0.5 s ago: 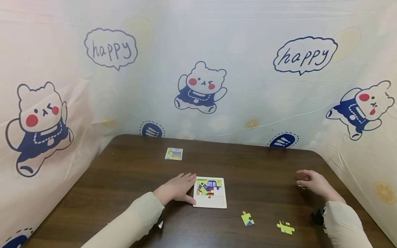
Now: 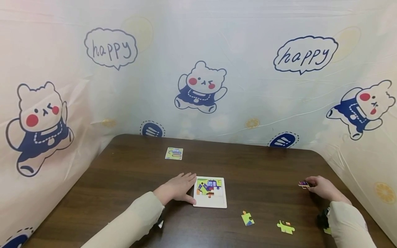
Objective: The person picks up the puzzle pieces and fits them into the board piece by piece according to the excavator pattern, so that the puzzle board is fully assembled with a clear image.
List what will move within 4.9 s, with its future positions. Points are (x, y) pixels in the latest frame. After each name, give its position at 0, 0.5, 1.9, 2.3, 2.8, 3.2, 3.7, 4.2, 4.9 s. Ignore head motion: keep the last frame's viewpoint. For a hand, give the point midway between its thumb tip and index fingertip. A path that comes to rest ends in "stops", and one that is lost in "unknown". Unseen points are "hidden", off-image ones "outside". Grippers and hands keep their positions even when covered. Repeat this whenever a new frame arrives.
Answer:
purple excavator body puzzle piece: (304, 185) (303, 186) (250, 169) (232, 179) (221, 189) stops
right hand: (302, 186) (302, 189) (249, 172) (231, 182) (219, 191) (215, 192) (214, 194) (213, 196) (221, 202)

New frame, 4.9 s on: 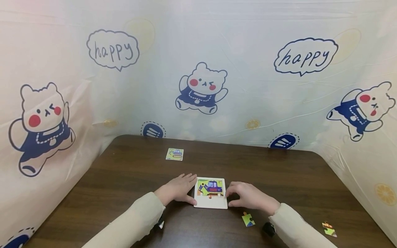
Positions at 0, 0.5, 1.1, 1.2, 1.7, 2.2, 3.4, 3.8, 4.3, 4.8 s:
green puzzle piece with blue triangle: (248, 220) (248, 220) (248, 220) (248, 220) (241, 214) (224, 206) (201, 199) stops
right hand: (222, 203) (239, 216) (246, 221) (245, 221) (239, 215) (222, 208) (200, 201) stops

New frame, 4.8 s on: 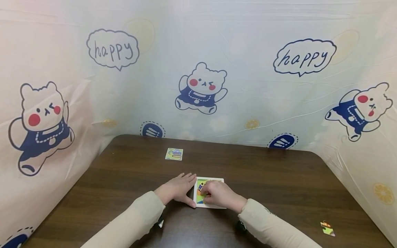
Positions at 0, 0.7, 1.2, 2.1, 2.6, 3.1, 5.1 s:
lime green puzzle piece with tabs: (285, 229) (285, 229) (285, 229) (285, 229) (285, 228) (284, 226) (221, 193)
right hand: (198, 199) (210, 193) (241, 193) (275, 224) (282, 230) (281, 230) (217, 195)

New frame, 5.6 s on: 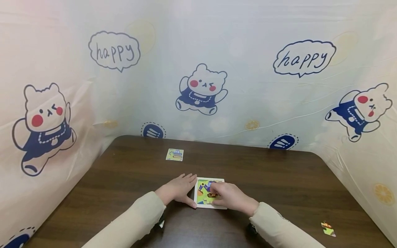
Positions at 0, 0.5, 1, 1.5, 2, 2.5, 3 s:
right hand: (207, 200) (208, 201) (207, 201) (206, 204) (208, 207) (209, 204) (234, 195)

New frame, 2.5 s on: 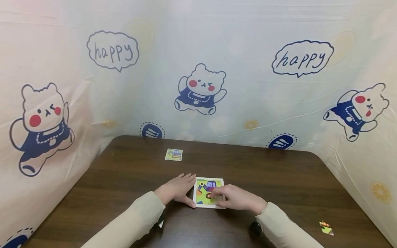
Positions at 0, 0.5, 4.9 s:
green puzzle piece with orange track: (326, 228) (326, 228) (244, 185)
right hand: (208, 203) (233, 195) (237, 187)

